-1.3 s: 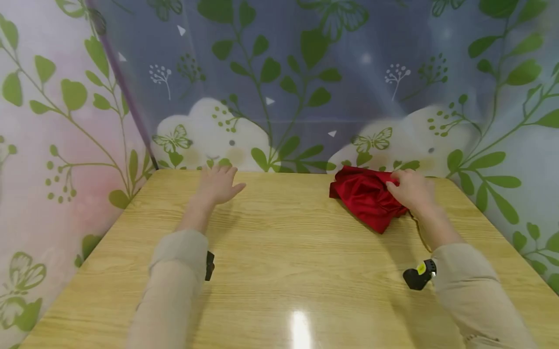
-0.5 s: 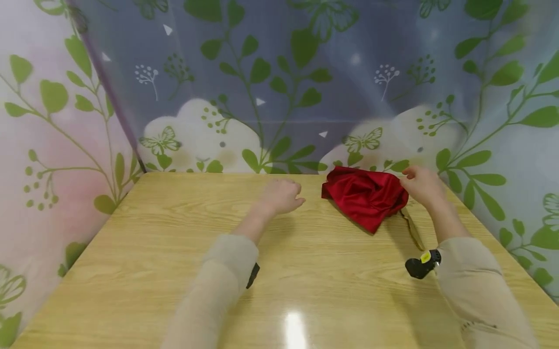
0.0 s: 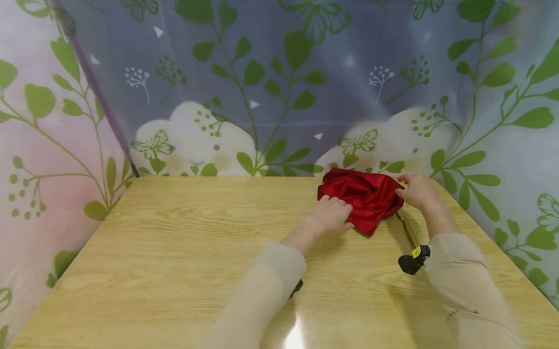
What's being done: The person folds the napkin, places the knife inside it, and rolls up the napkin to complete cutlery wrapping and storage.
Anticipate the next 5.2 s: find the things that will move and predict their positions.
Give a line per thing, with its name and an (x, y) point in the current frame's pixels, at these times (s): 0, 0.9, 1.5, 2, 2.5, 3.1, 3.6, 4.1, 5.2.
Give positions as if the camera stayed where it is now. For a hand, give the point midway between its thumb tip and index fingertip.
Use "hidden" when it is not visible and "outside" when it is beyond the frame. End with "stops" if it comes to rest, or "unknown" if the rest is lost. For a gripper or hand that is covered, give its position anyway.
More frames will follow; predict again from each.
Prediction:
red cloth napkin: (362, 198) (361, 198) (365, 197) (351, 193) (338, 191) (322, 187) (307, 173) (293, 178) (290, 208)
left hand: (346, 220) (354, 236) (336, 225) (292, 209) (265, 189) (247, 174) (224, 157) (213, 166) (220, 213)
right hand: (391, 185) (391, 191) (396, 177) (389, 179) (389, 177) (382, 185) (376, 150) (359, 153) (358, 206)

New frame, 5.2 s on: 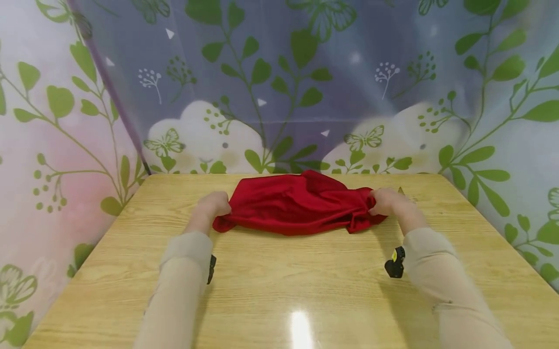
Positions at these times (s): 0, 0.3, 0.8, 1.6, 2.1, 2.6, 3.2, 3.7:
left hand: (229, 209) (233, 209) (228, 201) (227, 202) (281, 178) (306, 179) (303, 181) (252, 183)
right hand: (365, 202) (364, 209) (373, 209) (355, 173) (321, 173) (319, 179) (325, 164) (356, 151)

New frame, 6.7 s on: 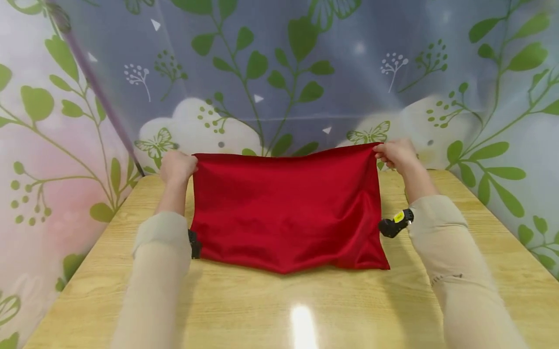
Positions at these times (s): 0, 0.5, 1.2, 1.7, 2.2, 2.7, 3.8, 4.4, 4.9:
left hand: (197, 166) (217, 181) (226, 209) (217, 224) (255, 244) (239, 213) (278, 243) (259, 232) (244, 227)
right hand: (368, 150) (355, 163) (347, 214) (356, 226) (351, 243) (350, 214) (341, 233) (344, 225) (349, 206)

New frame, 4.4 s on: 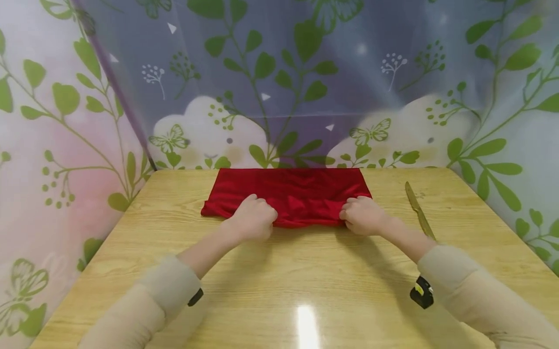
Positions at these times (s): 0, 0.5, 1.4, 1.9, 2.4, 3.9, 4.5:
red cloth napkin: (291, 198) (294, 197) (292, 211) (291, 211) (294, 210) (292, 233) (293, 240)
left hand: (265, 220) (251, 214) (254, 246) (235, 238) (221, 237) (182, 266) (184, 282)
right hand: (346, 217) (351, 198) (327, 251) (341, 250) (374, 218) (383, 272) (387, 294)

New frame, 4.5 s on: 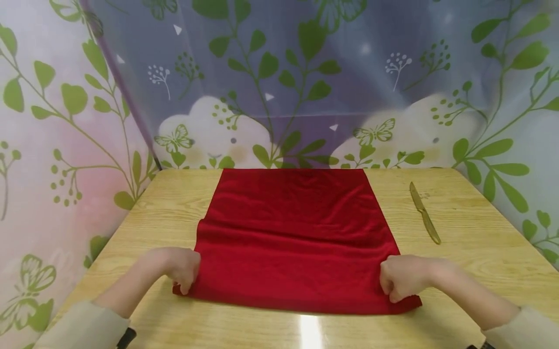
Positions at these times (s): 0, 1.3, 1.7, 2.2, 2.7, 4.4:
left hand: (188, 280) (230, 231) (227, 235) (226, 237) (224, 238) (219, 245)
right hand: (390, 294) (364, 235) (361, 234) (361, 236) (363, 236) (409, 311)

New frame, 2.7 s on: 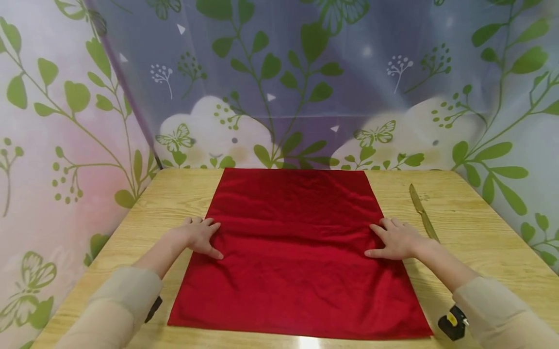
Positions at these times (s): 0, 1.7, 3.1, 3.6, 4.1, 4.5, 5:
red cloth napkin: (297, 247) (295, 247) (285, 246) (281, 247) (280, 248) (273, 241) (258, 224)
left hand: (225, 238) (219, 244) (232, 240) (283, 229) (306, 222) (290, 200) (253, 169)
right hand: (363, 237) (408, 311) (348, 227) (324, 213) (312, 213) (317, 197) (329, 212)

